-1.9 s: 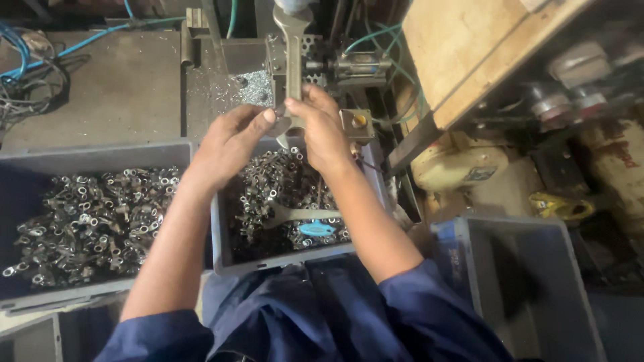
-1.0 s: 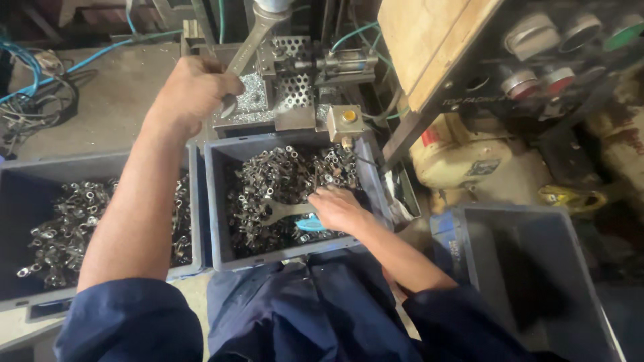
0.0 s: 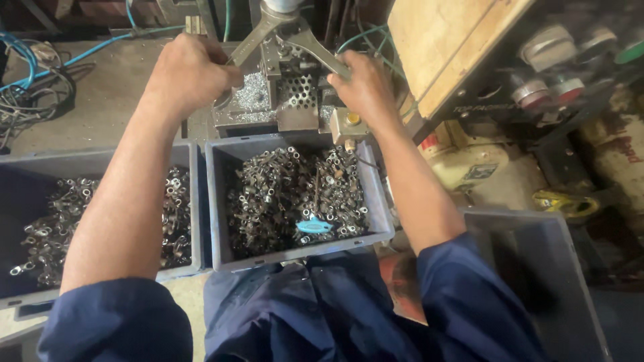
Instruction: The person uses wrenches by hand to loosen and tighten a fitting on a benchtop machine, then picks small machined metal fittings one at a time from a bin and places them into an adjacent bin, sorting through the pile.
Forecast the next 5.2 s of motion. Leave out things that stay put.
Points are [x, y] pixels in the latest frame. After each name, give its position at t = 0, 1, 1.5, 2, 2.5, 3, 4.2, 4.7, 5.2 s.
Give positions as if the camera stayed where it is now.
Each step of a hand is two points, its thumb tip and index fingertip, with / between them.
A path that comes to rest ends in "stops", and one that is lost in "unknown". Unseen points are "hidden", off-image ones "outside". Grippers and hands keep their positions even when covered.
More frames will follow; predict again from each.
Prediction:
large steel open-end wrench: [241, 52] [224, 42] [207, 29] [205, 38] [224, 55] [241, 52] [226, 44] [177, 27] [194, 62]
smaller steel open-end wrench: [330, 60] [328, 47] [331, 38] [341, 41] [337, 64] [317, 58] [329, 46] hidden hidden
left hand: [236, 78]/[226, 68] [208, 53]/[195, 55] [172, 37]/[172, 32] [165, 40]/[155, 34] [213, 75]/[203, 68] [231, 73]/[223, 66] [210, 77]/[210, 73] [163, 44]/[136, 33] [172, 77]/[169, 74]
right hand: [330, 77]/[338, 61] [328, 58]/[344, 49] [342, 48]/[352, 40] [358, 55]/[366, 42] [341, 90]/[352, 72] [319, 78]/[331, 60] [342, 55]/[348, 45] [346, 38]/[355, 31] [358, 59]/[374, 49]

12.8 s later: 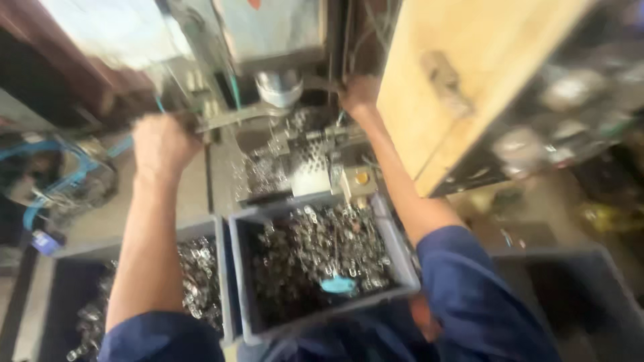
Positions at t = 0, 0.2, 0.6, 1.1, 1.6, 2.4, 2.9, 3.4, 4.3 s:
large steel open-end wrench: [219, 121] [225, 135] [233, 133] [237, 132] [235, 133] [234, 131] [221, 136] [217, 139] [239, 157]
smaller steel open-end wrench: [330, 86] [333, 101] [338, 135] [328, 126] [324, 120] [323, 120] [326, 122] [325, 128] [324, 138]
left hand: [192, 133]/[171, 129] [198, 144]/[202, 143] [221, 149]/[207, 145] [222, 147]/[215, 146] [215, 143]/[214, 145] [218, 145]/[217, 140] [204, 145]/[210, 140] [178, 151]/[187, 141] [228, 174]/[219, 176]
right hand: [335, 99]/[351, 86] [343, 112]/[360, 100] [338, 149]/[348, 138] [324, 137]/[337, 128] [320, 133]/[338, 127] [320, 123]/[335, 126] [319, 123]/[333, 119] [353, 109]/[366, 99] [324, 153]/[334, 136]

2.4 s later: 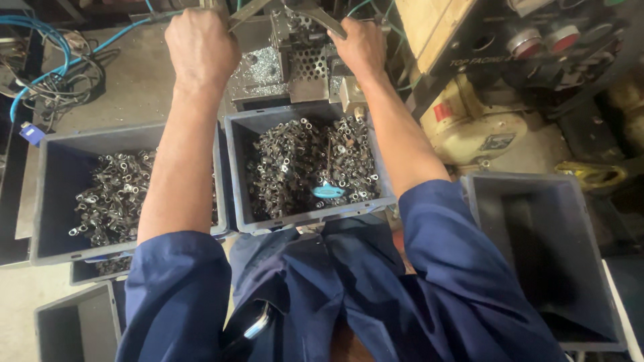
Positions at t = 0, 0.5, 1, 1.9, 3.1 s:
large steel open-end wrench: [238, 18] [224, 21] [219, 28] [243, 44] outside
smaller steel open-end wrench: [330, 23] [334, 25] [332, 31] [330, 43] [335, 59]
left hand: [220, 31]/[220, 25] [205, 30]/[213, 23] [178, 33]/[187, 25] [231, 61]/[222, 62] [209, 7]/[201, 2]
right hand: [327, 26]/[343, 32] [326, 25]/[341, 23] [362, 18]/[377, 8] [328, 58]/[340, 43] [333, 76]/[342, 58]

